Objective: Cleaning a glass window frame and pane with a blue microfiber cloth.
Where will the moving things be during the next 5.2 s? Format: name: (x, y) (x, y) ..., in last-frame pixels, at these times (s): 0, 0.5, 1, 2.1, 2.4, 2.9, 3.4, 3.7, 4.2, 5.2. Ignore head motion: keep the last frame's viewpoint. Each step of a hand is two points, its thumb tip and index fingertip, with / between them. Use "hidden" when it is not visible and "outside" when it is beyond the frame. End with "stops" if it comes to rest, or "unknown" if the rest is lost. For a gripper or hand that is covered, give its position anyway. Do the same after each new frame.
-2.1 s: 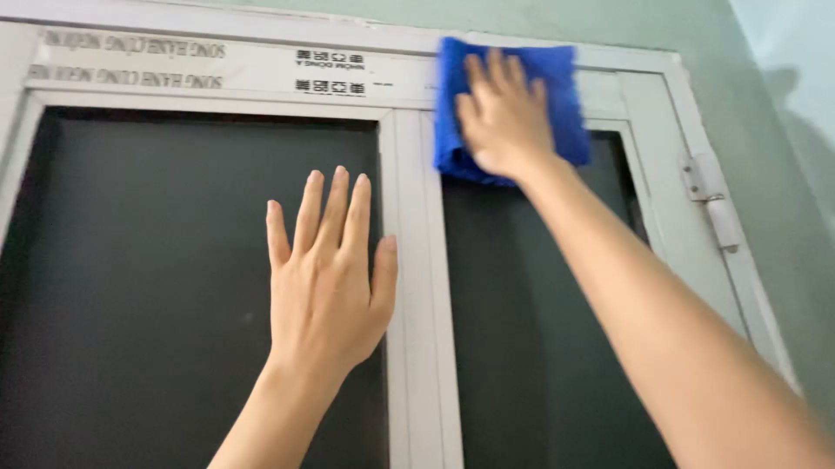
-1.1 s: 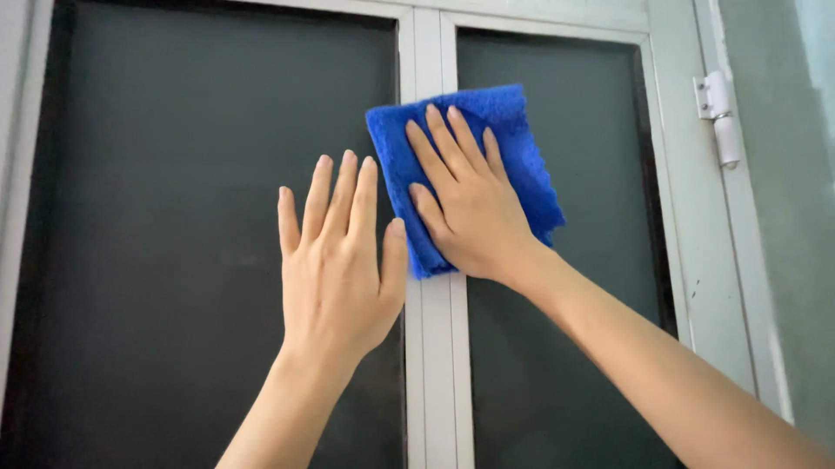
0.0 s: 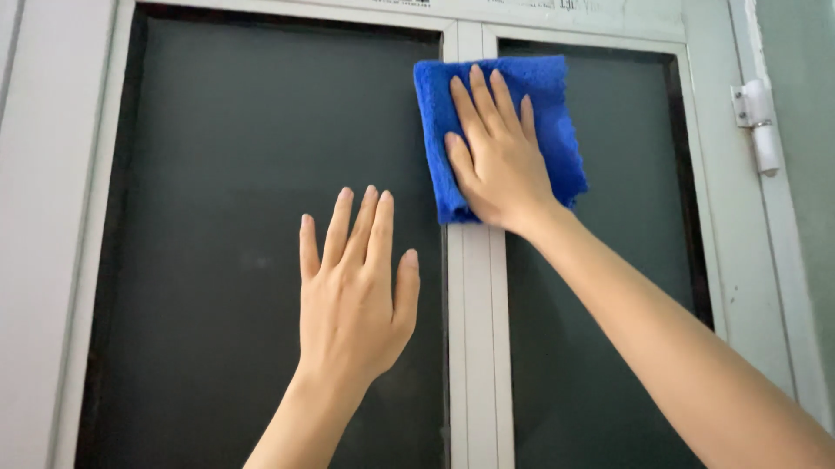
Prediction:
blue microfiber cloth: (500, 138) (486, 200) (504, 113) (510, 163) (512, 105) (520, 169) (512, 258) (519, 317) outside outside
left hand: (411, 254)/(386, 196) (417, 272)/(391, 215) (423, 280)/(403, 221) (436, 295)/(414, 239) (431, 287)/(412, 233) (428, 308)/(408, 251) (448, 338)/(421, 279) (444, 371)/(417, 309) (490, 464)/(454, 376) outside/(461, 456)
right hand: (449, 133)/(455, 79) (438, 202)/(442, 143) (457, 104)/(462, 57) (464, 157)/(468, 110) (469, 91)/(475, 48) (476, 164)/(483, 118) (465, 259)/(473, 209) (470, 324)/(477, 270) outside/(505, 438) outside

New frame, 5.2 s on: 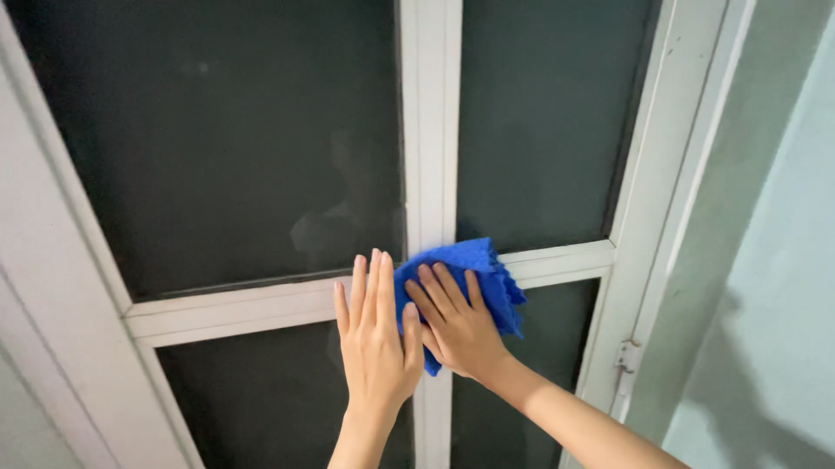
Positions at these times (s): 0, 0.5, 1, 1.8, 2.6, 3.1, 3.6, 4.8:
blue microfiber cloth: (459, 302) (524, 316) (498, 325) (485, 343) (599, 325) (479, 329) (648, 311) (691, 107)
left hand: (410, 305)/(386, 258) (431, 342)/(423, 307) (476, 390)/(470, 385) (449, 387)/(431, 384) (444, 359)/(423, 319) (448, 354)/(424, 313) (540, 338)/(535, 294) (498, 262)/(494, 213)
right hand: (413, 321)/(408, 283) (485, 331)/(486, 289) (470, 342)/(458, 301) (446, 353)/(455, 298) (556, 325)/(564, 284) (427, 354)/(423, 314) (602, 318)/(607, 278) (628, 101)/(667, 35)

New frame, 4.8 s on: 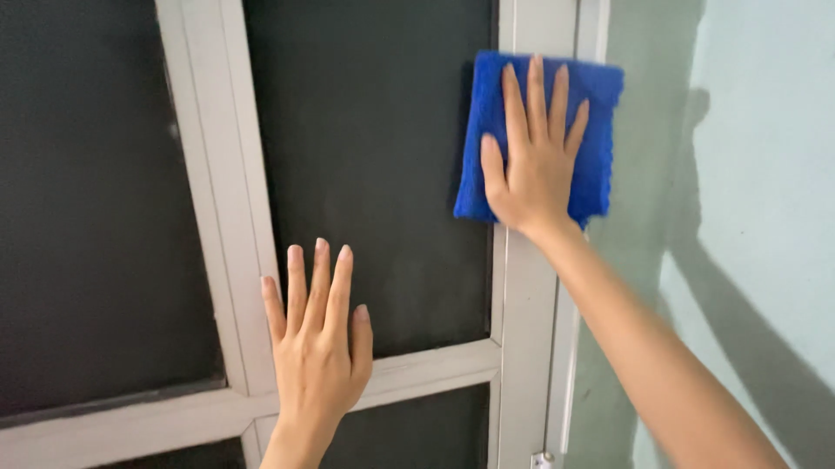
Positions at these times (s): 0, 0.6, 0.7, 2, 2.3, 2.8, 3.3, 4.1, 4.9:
blue microfiber cloth: (540, 139) (529, 285) (529, 286) (556, 197) (541, 261) (551, 190) (525, 243) (514, 247) (501, 230)
left hand: (359, 307)/(347, 252) (351, 308)/(334, 255) (348, 309)/(330, 256) (344, 318)/(321, 271) (340, 306)/(317, 258) (348, 316)/(324, 268) (334, 299)/(310, 252) (336, 306)/(309, 256) (338, 299)/(309, 248)
right hand: (484, 134)/(508, 70) (491, 297)/(483, 258) (493, 296)/(486, 257) (498, 207)/(506, 156) (490, 277)/(492, 232) (493, 194)/(502, 143) (475, 256)/(476, 210) (463, 267)/(458, 221) (445, 241)/(445, 191)

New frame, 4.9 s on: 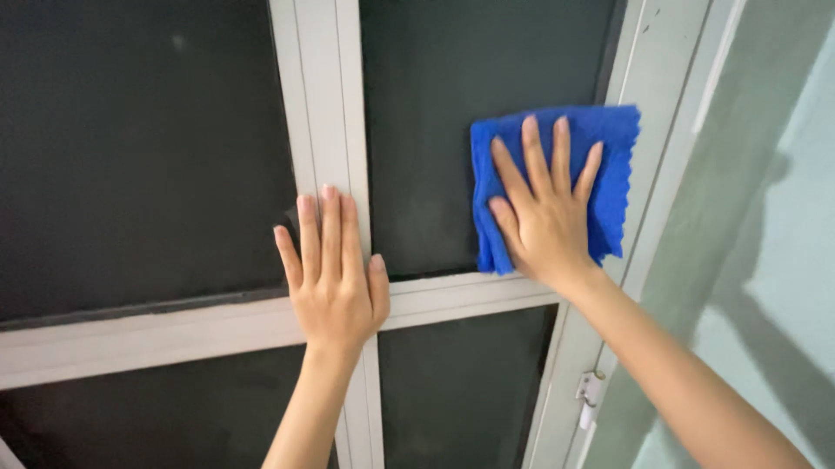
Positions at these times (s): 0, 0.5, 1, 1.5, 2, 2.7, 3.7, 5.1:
blue microfiber cloth: (553, 189) (530, 182) (535, 119) (506, 177) (496, 176) (494, 151) (471, 192) (546, 184)
left hand: (376, 252)/(349, 198) (368, 248)/(342, 193) (375, 259)/(349, 204) (377, 248)/(353, 192) (377, 246)/(354, 190) (391, 257)/(366, 198) (393, 253)/(372, 194) (385, 247)/(366, 187)
right hand: (489, 198)/(493, 143) (462, 201)/(469, 142) (459, 121)/(471, 57) (442, 193)/(442, 138) (429, 185)/(431, 129) (422, 158)/(428, 96) (404, 199)/(407, 144) (485, 188)/(491, 133)

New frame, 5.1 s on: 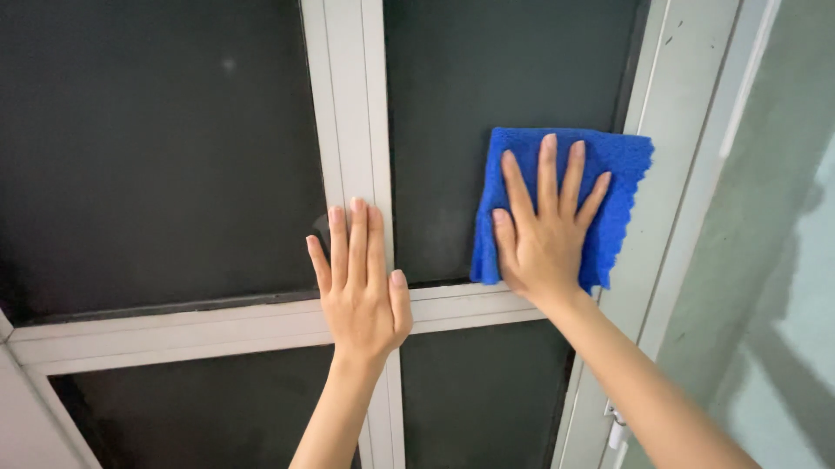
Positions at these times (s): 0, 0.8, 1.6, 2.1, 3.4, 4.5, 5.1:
blue microfiber cloth: (558, 207) (556, 215) (525, 221) (531, 222) (489, 131) (496, 210) (521, 214)
left hand: (396, 268)/(379, 208) (403, 275)/(377, 214) (416, 285)/(393, 220) (416, 285)/(393, 222) (419, 211)/(389, 147) (410, 207)/(381, 145) (403, 196)/(371, 144)
right hand: (496, 209)/(504, 156) (493, 220)/(493, 167) (464, 231)/(464, 175) (468, 227)/(467, 174) (424, 137)/(424, 68) (440, 216)/(437, 164) (464, 215)/(463, 165)

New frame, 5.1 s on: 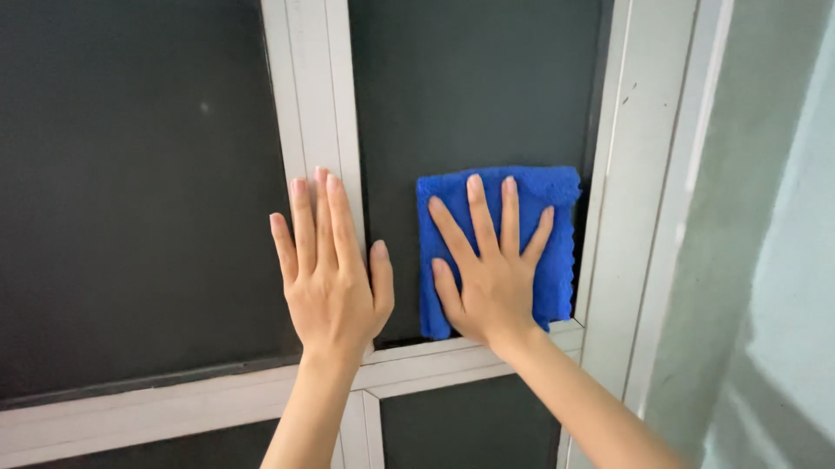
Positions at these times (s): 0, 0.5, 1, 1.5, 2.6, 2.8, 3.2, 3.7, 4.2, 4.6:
blue microfiber cloth: (498, 251) (522, 254) (531, 183) (527, 193) (533, 250) (526, 220) (524, 204) (530, 124) (493, 185) (468, 220)
left hand: (372, 237)/(335, 183) (371, 243)/(335, 189) (370, 248)/(334, 194) (369, 244)/(329, 190) (376, 254)/(339, 193) (379, 242)/(349, 181) (357, 188)/(342, 134) (370, 196)/(354, 142) (362, 193)/(343, 130) (360, 192)/(347, 132)
right hand: (439, 255)/(435, 203) (462, 259)/(465, 202) (463, 185)/(472, 124) (464, 202)/(465, 142) (473, 257)/(469, 204) (467, 227)/(463, 172) (462, 205)/(468, 145) (464, 118)/(475, 51) (429, 189)/(418, 131) (407, 232)/(396, 176)

